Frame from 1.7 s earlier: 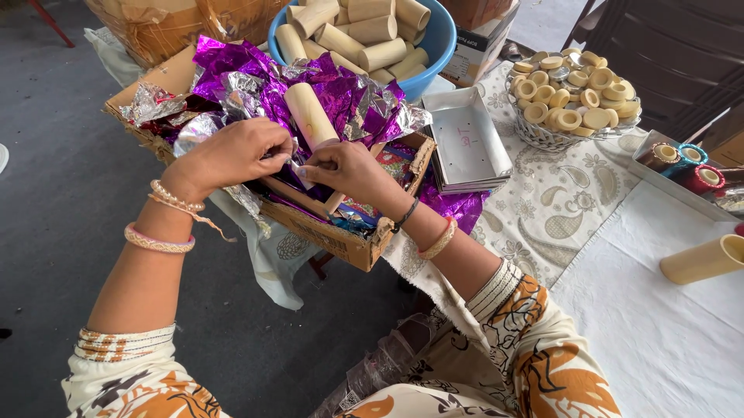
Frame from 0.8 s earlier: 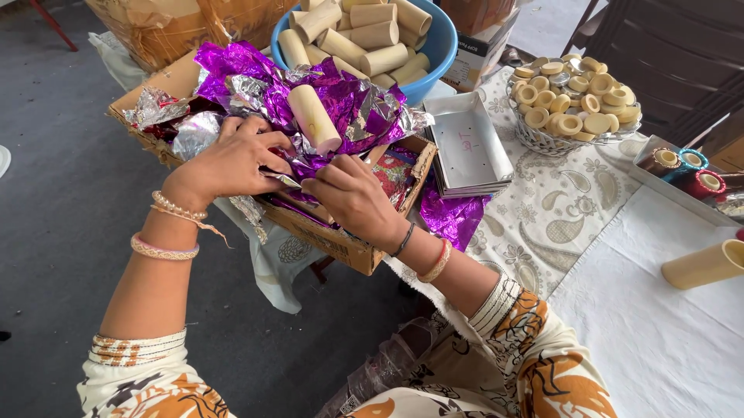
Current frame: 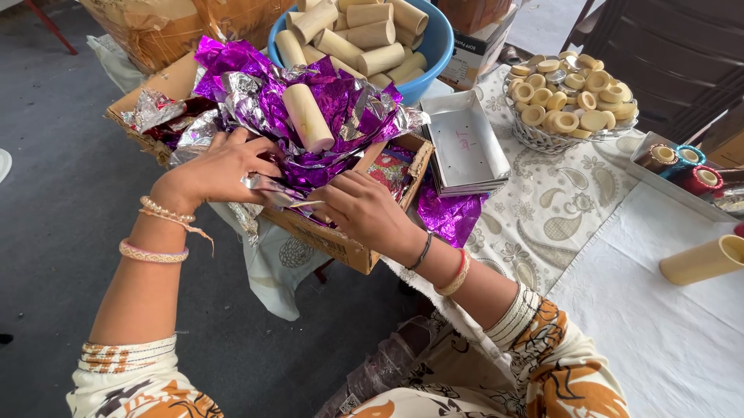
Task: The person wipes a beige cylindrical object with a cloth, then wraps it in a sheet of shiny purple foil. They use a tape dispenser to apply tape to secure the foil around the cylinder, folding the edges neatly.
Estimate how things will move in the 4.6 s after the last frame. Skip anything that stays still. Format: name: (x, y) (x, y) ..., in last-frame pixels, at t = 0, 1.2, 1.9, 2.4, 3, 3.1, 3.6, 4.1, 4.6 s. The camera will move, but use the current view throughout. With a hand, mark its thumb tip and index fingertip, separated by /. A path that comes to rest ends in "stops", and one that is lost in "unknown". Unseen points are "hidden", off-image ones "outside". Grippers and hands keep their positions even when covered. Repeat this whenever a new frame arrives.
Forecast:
purple foil sheet with silver back: (291, 200) (327, 199) (604, 290) (645, 335) (634, 324) (634, 320) (632, 305) (606, 300) (600, 314)
pile of crumpled purple and silver foil: (285, 107) (289, 109) (281, 108) (306, 103) (407, 126) stops
left hand: (268, 206)/(275, 186) (267, 203)/(267, 181) (259, 215)/(260, 174) (348, 182)/(327, 156) (624, 262)/(632, 227) (618, 255)/(617, 242) (606, 252)/(606, 248) (583, 242)/(584, 238) (601, 248)/(587, 243)
right hand: (319, 210)/(316, 197) (375, 195)/(381, 187) (659, 130)/(661, 131) (662, 251)/(667, 246) (680, 254)/(685, 253) (690, 254)/(690, 249) outside (607, 319)/(622, 305) (580, 273)/(621, 255)

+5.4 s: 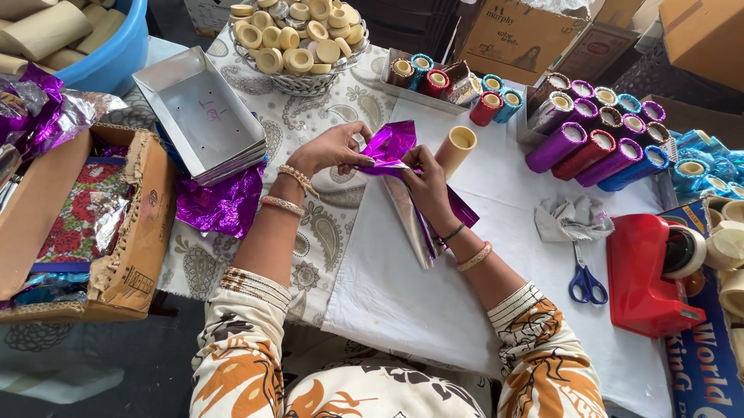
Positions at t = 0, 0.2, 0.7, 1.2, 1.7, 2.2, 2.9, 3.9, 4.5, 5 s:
purple foil sheet with silver back: (409, 192) (404, 189) (394, 198) (389, 194) (385, 194) (380, 207) (387, 190) (395, 167) (398, 164) (407, 152)
left hand: (374, 162)/(371, 145) (364, 159)/(361, 145) (354, 169)/(360, 152) (342, 174)/(365, 156) (332, 161)/(338, 166) (342, 185)/(351, 158) (353, 147)/(359, 146) (360, 136)/(343, 100) (349, 124)/(332, 113) (367, 149)/(372, 130)
right hand: (400, 167)/(406, 163) (410, 158)/(411, 158) (409, 152)/(414, 152) (408, 153)/(417, 142) (350, 210)/(345, 182) (392, 166)/(396, 138) (405, 161)/(402, 151) (428, 140)/(447, 107) (446, 128)/(459, 123) (452, 129)/(440, 120)

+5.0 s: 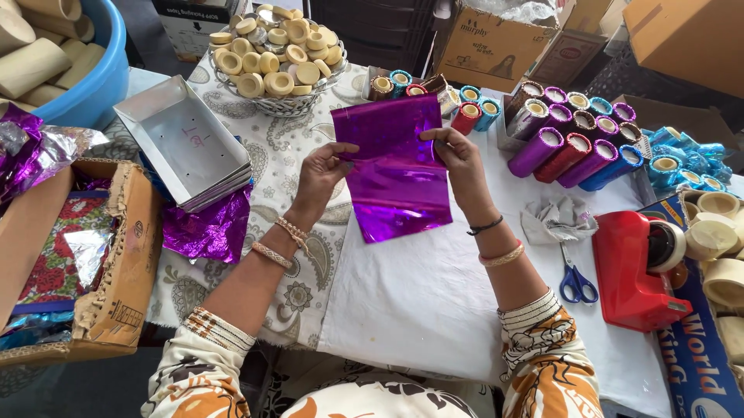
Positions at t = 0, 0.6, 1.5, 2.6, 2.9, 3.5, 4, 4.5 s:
purple foil sheet with silver back: (393, 168) (400, 148) (385, 149) (387, 227) (391, 231) (396, 233) (455, 227) (474, 223)
left hand: (354, 168)/(358, 149) (349, 156)/(350, 136) (351, 157)/(338, 114) (408, 251)/(423, 234) (422, 263)/(443, 257) (404, 258)/(405, 261) (421, 275)/(411, 265) (424, 241)/(427, 220)
right hand: (435, 143)/(423, 136) (429, 150)/(424, 123) (431, 167)/(424, 133) (422, 210)/(429, 184) (450, 204)/(456, 198) (444, 200)/(451, 200) (460, 192)/(465, 190) (477, 181)/(479, 176)

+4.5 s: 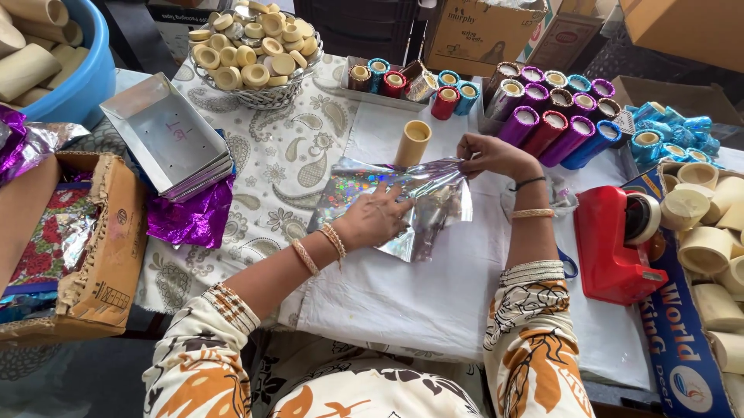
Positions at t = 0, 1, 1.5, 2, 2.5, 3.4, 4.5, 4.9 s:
beige cylindrical tube: (412, 144) (433, 124) (462, 158) (454, 164) (462, 160) stops
purple foil sheet with silver back: (444, 197) (414, 201) stops
purple foil sheet with silver back: (366, 203) (395, 219) (387, 207) (385, 205) (370, 210) (310, 177) (283, 214) (267, 235)
left hand: (406, 224)/(409, 203) (416, 224)/(423, 191) (414, 216)/(417, 179) (372, 202)/(367, 159) (343, 209)/(349, 173) (297, 221)/(292, 219) (240, 231)/(220, 220) (239, 234)/(226, 224)
right hand: (459, 164)/(461, 159) (428, 140)/(436, 107) (460, 170)/(462, 140) (452, 154)/(450, 116) (367, 196)/(359, 167) (344, 167)/(332, 125) (285, 281)/(260, 258) (297, 261)/(264, 231)

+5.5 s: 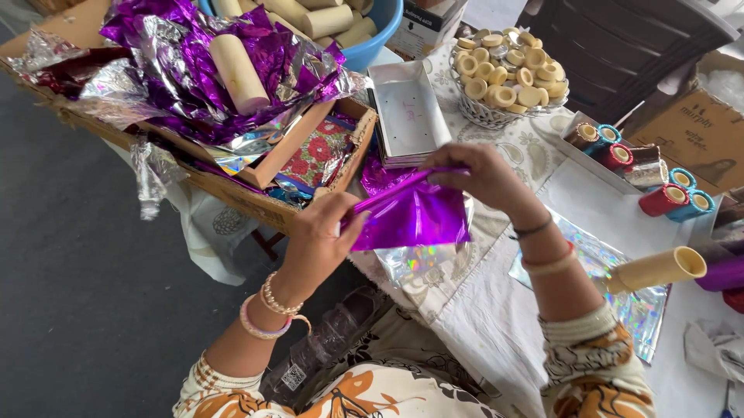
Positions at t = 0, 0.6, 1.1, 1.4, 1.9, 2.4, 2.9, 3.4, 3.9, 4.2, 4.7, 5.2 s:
beige cylindrical tube: (654, 271) (654, 271) (654, 271) (654, 271) (654, 271) (654, 271) (654, 271) (684, 267) (691, 282) (675, 284) (675, 295) (696, 307)
purple foil sheet with silver back: (604, 290) (604, 290) (604, 290) (604, 290) (604, 290) (604, 290) (604, 290) (598, 282) (594, 291) (588, 269) (591, 249) (637, 222)
purple foil sheet with silver back: (413, 217) (319, 157) (321, 147) (319, 134) (328, 140) (331, 130) (331, 130) hidden hidden hidden hidden hidden
pile of crumpled purple and silver foil: (227, 81) (227, 81) (222, 67) (222, 63) (231, 64) (277, 71) hidden hidden hidden hidden hidden hidden
brown cardboard strip: (291, 145) (291, 145) (306, 110) (310, 102) (320, 107) (347, 112) hidden hidden hidden hidden hidden hidden
left hand: (369, 215)/(358, 212) (283, 161)/(284, 142) (283, 132)/(264, 126) (285, 118)/(265, 116) (293, 128)/(279, 131) (295, 165)/(290, 161) (592, 252)/(599, 239) (592, 273)/(613, 241) (588, 268)/(590, 240) (590, 227)/(585, 220) (565, 217)/(592, 218) (585, 204)/(601, 205)
right hand: (434, 183)/(427, 169) (329, 122)/(331, 103) (328, 164)/(322, 148) (306, 176)/(311, 154) (333, 135)/(330, 123) (566, 190)/(561, 179) (742, 255)/outside (654, 277)/(683, 250) (668, 272)/(692, 264) (646, 277)/(675, 272) (644, 310)/(681, 277) (585, 281)/(611, 233)

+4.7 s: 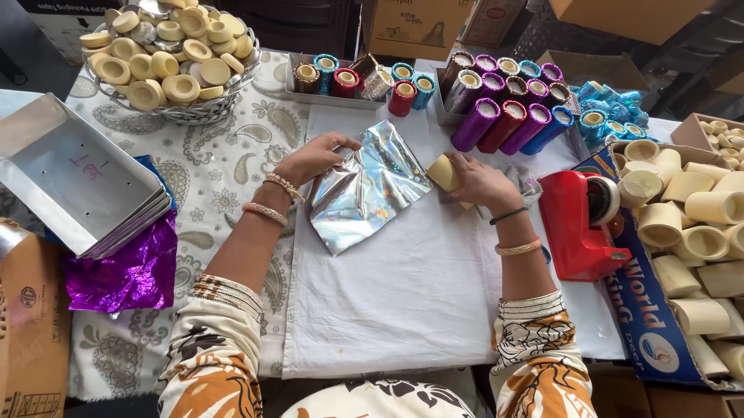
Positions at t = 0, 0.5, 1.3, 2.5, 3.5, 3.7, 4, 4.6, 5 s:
beige cylindrical tube: (448, 176) (459, 185) hidden (375, 182) (376, 177) (373, 178) (372, 175) (372, 174) (378, 177)
purple foil sheet with silver back: (370, 188) (379, 149) (378, 195) (379, 201) (383, 192) (384, 196) (384, 166) stops
left hand: (340, 164)/(361, 149) (346, 144)/(359, 134) (357, 169)/(353, 145) (353, 168)/(342, 143) (339, 252)/(356, 216) (348, 213)/(353, 204) (350, 191)/(344, 178) (379, 223)/(379, 206) (387, 245)/(388, 214)
right hand: (438, 201)/(445, 155) (385, 216)/(373, 167) (415, 170)/(415, 172) (376, 206)/(372, 169) (385, 192)/(380, 183) (383, 192)/(378, 186) (376, 200)/(377, 183) (386, 197)/(381, 178) (385, 179)/(384, 164)

